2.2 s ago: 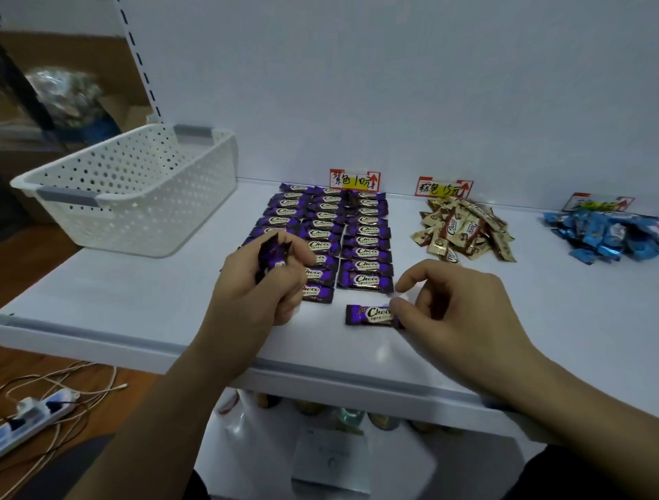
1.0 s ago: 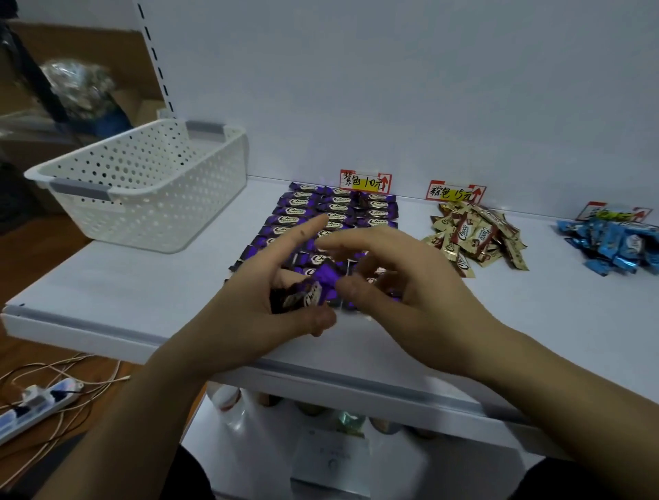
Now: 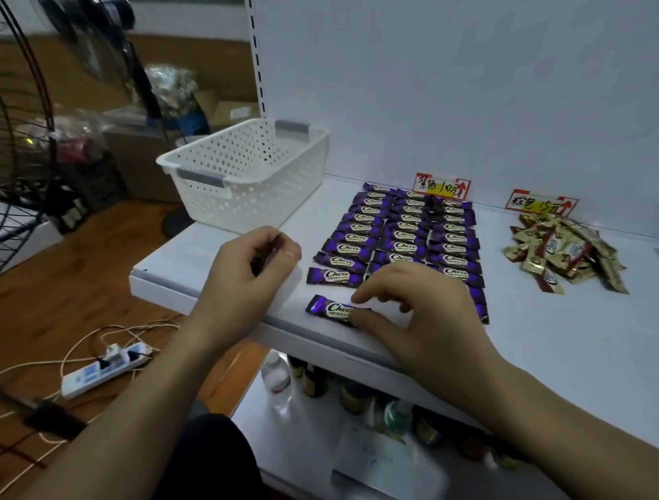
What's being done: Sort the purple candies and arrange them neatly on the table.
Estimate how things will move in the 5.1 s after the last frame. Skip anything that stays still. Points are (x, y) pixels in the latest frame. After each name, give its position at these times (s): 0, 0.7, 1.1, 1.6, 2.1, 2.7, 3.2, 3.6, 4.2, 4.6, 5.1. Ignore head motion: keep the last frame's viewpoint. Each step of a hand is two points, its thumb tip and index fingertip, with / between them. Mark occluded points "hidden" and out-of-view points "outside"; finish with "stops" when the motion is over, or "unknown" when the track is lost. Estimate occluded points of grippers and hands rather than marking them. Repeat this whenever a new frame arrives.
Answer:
purple Choco candy: (335, 309) (330, 305) (325, 287) (330, 289) (336, 290) stops
purple Choco candy: hidden hidden hidden (350, 265) (398, 326) (401, 340) (383, 304) (383, 303) (406, 310) stops
purple Choco candy: (264, 256) (310, 268) (288, 238) (289, 265) (304, 264) (300, 267) (296, 266) (292, 264) (419, 271) (492, 318) (475, 342)
left hand: (296, 249)/(301, 259) (325, 275)/(331, 267) (280, 250)/(311, 245) (352, 282)/(351, 214) (333, 256)/(342, 264) (326, 254)/(332, 264) (326, 251)/(331, 262) (320, 247)/(330, 256) (429, 199)/(415, 155) (393, 271)/(402, 251) (393, 284)/(398, 265)
right hand: (353, 313)/(356, 303) (346, 316)/(341, 314) (335, 293)/(332, 295) (357, 265)/(352, 239) (403, 339)/(398, 327) (404, 334)/(380, 337) (387, 316)/(380, 312) (388, 310)/(381, 306) (413, 292)/(432, 258) (479, 321)/(481, 318) (493, 355)/(485, 340)

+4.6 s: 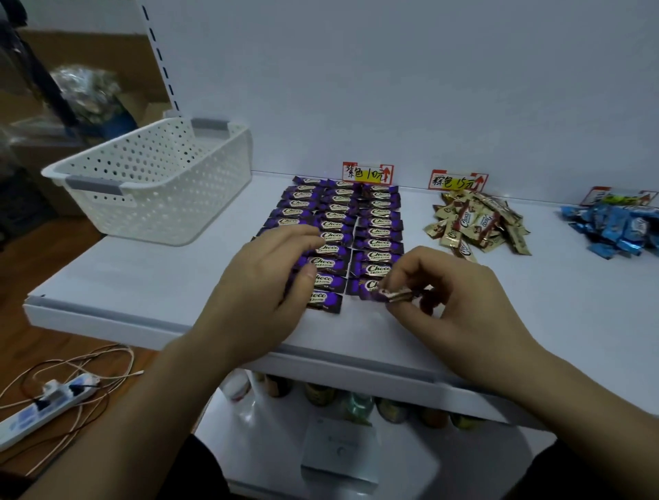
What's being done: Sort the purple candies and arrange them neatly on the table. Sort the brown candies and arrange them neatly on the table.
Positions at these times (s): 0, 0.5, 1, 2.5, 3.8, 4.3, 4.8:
purple Choco candy: (397, 295) (385, 320) (369, 306) (376, 305) stops
bunch of gold-brown candies: (477, 222) (477, 222) (477, 222) (495, 219) (537, 236) (541, 223) (512, 183)
gold-brown Choco candy: hidden hidden hidden hidden hidden (586, 212) (612, 205)
left hand: (309, 262)/(320, 241) (313, 275)/(320, 255) (307, 277)/(317, 256) (517, 230)/(469, 181) (556, 248)/(545, 207) (572, 224)/(550, 219) (537, 180)/(535, 180)
right hand: (392, 299)/(388, 297) (406, 330)/(396, 317) (376, 316)/(375, 312) (555, 226)/(534, 208) (584, 213)/(552, 215) (585, 211)/(573, 220) (601, 212)/(608, 197)

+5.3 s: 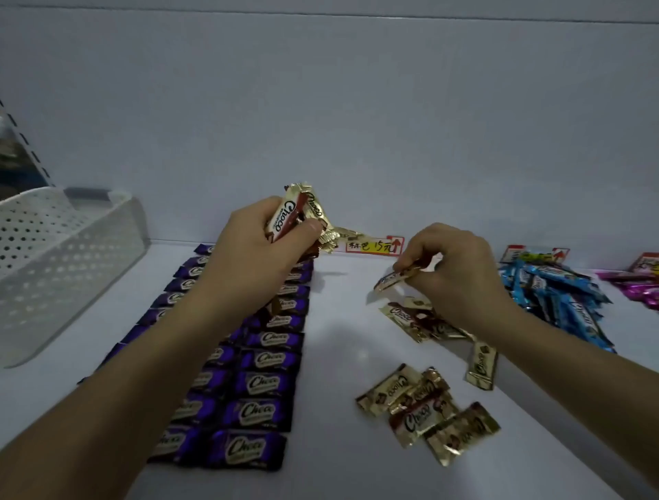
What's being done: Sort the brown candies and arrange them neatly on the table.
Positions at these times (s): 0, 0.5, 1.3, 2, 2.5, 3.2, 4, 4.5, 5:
bunch of gold-brown candies: (297, 219) (265, 223) (253, 229) (202, 201) (197, 195) (269, 245) (272, 245) (278, 246) (295, 269)
gold-brown Choco candy: (395, 278) (357, 284) (335, 258) (340, 259) stops
gold-brown Choco candy: hidden hidden hidden (217, 305) (214, 301) (369, 281) (385, 264) (375, 261) (381, 261)
left hand: (317, 216)/(305, 240) (281, 220)/(282, 237) (264, 223)/(267, 242) (215, 191)/(222, 206) (203, 186)/(214, 202) (289, 240)/(287, 254) (294, 239)/(289, 268) (294, 243)/(299, 262) (320, 273)/(328, 268)
right hand: (404, 274)/(401, 269) (373, 279)/(357, 276) (344, 256)/(332, 254) (242, 281)/(240, 282) (220, 299)/(221, 293) (393, 258)/(376, 261) (389, 264)/(383, 263) (374, 253)/(370, 252) (340, 252)/(337, 245)

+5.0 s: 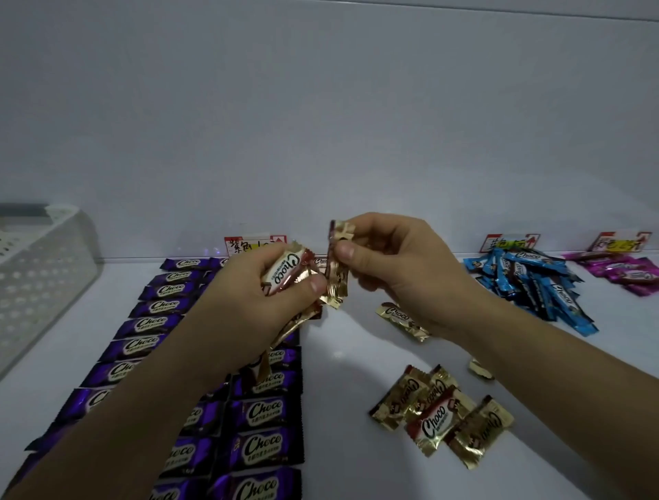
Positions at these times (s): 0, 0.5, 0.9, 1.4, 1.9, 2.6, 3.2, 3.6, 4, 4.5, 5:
bunch of gold-brown candies: (291, 278) (283, 234) (312, 231) (313, 239) (319, 255) (257, 226) (241, 219) (249, 219) (239, 217) (241, 219) (287, 241)
gold-brown Choco candy: (338, 258) (410, 245) (408, 261) hidden hidden hidden (419, 260) stops
gold-brown Choco candy: hidden hidden hidden (349, 248) (355, 258) (379, 265) (329, 283) (345, 296) (333, 289) (325, 276) (330, 276)
gold-brown Choco candy: hidden hidden hidden hidden hidden (309, 228) (268, 221) (267, 227) (269, 224) (262, 226) (320, 251)
left hand: (320, 280)/(327, 274) (318, 229)/(304, 242) (344, 226)/(336, 237) (340, 236)/(343, 240) (350, 255)/(354, 245) (279, 223)/(281, 218) (263, 214)/(265, 210) (270, 215)/(271, 212) (264, 212)/(264, 210) (266, 215)/(266, 210) (319, 248)/(319, 236)
right hand: (339, 255)/(334, 248) (414, 248)/(404, 233) (423, 260)/(418, 255) (404, 236)/(391, 231) (371, 269)/(369, 243) (400, 261)/(398, 253) (333, 284)/(332, 280) (356, 284)/(353, 276) (342, 285)/(340, 283) (335, 272)/(330, 277) (327, 247)/(324, 235)

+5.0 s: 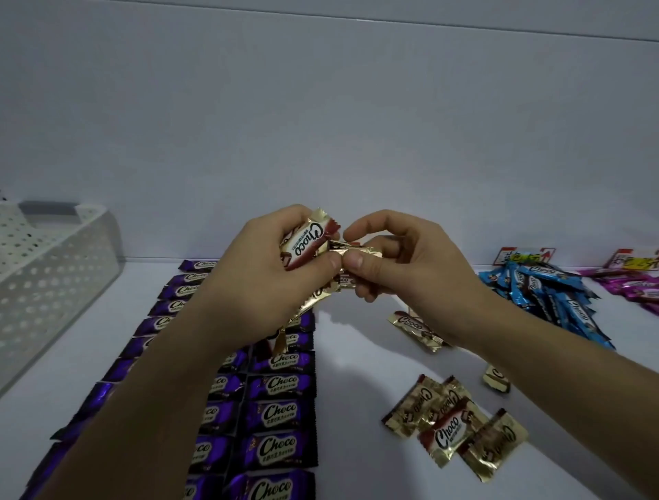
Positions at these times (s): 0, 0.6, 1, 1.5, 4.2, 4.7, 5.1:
bunch of gold-brown candies: (309, 247) (302, 242) (304, 243) (319, 250) (297, 277) (292, 283) (269, 275)
gold-brown Choco candy: (355, 258) (393, 292) (388, 285) stops
gold-brown Choco candy: hidden hidden hidden hidden (336, 309) (407, 266) (353, 303)
left hand: (339, 254)/(340, 243) (328, 242)/(330, 234) (329, 243)/(333, 237) (344, 254)/(351, 247) (277, 218)/(314, 243) (307, 252)/(292, 255) (291, 233)/(286, 237)
right hand: (348, 254)/(344, 242) (405, 287)/(395, 281) (397, 276)/(390, 270) (437, 247)/(429, 246) (340, 319)/(339, 299) (400, 278)/(387, 259) (356, 293)/(356, 289)

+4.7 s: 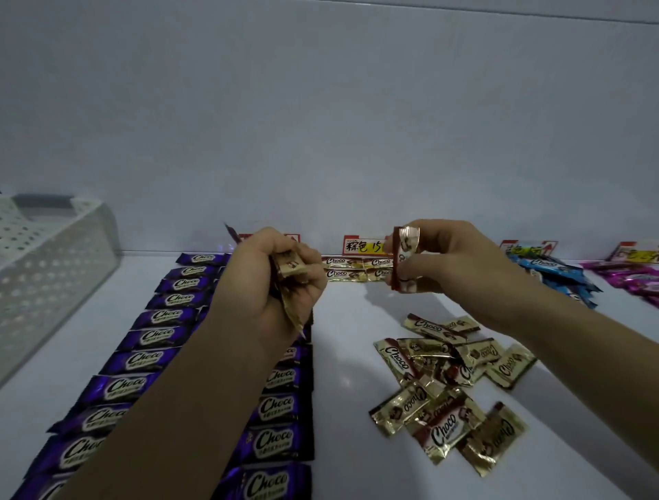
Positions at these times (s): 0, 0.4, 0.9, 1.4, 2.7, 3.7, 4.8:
bunch of gold-brown candies: (288, 276) (265, 269) (262, 262) (264, 262) (347, 318) (278, 269) (281, 270)
gold-brown Choco candy: (406, 259) (351, 296) (335, 289) (343, 289) stops
gold-brown Choco candy: hidden hidden hidden hidden (359, 282) (415, 275) (386, 289)
left hand: (303, 245)/(288, 248) (287, 226)/(281, 230) (285, 200)/(285, 221) (261, 165)/(283, 206) (411, 308)/(394, 306) (277, 218)/(309, 208) (273, 220)/(311, 212)
right hand: (398, 271)/(385, 252) (354, 287)/(354, 282) (346, 287)/(333, 285) (366, 259)/(354, 259) (390, 267)/(380, 261) (408, 279)/(395, 258) (391, 285)/(385, 281)

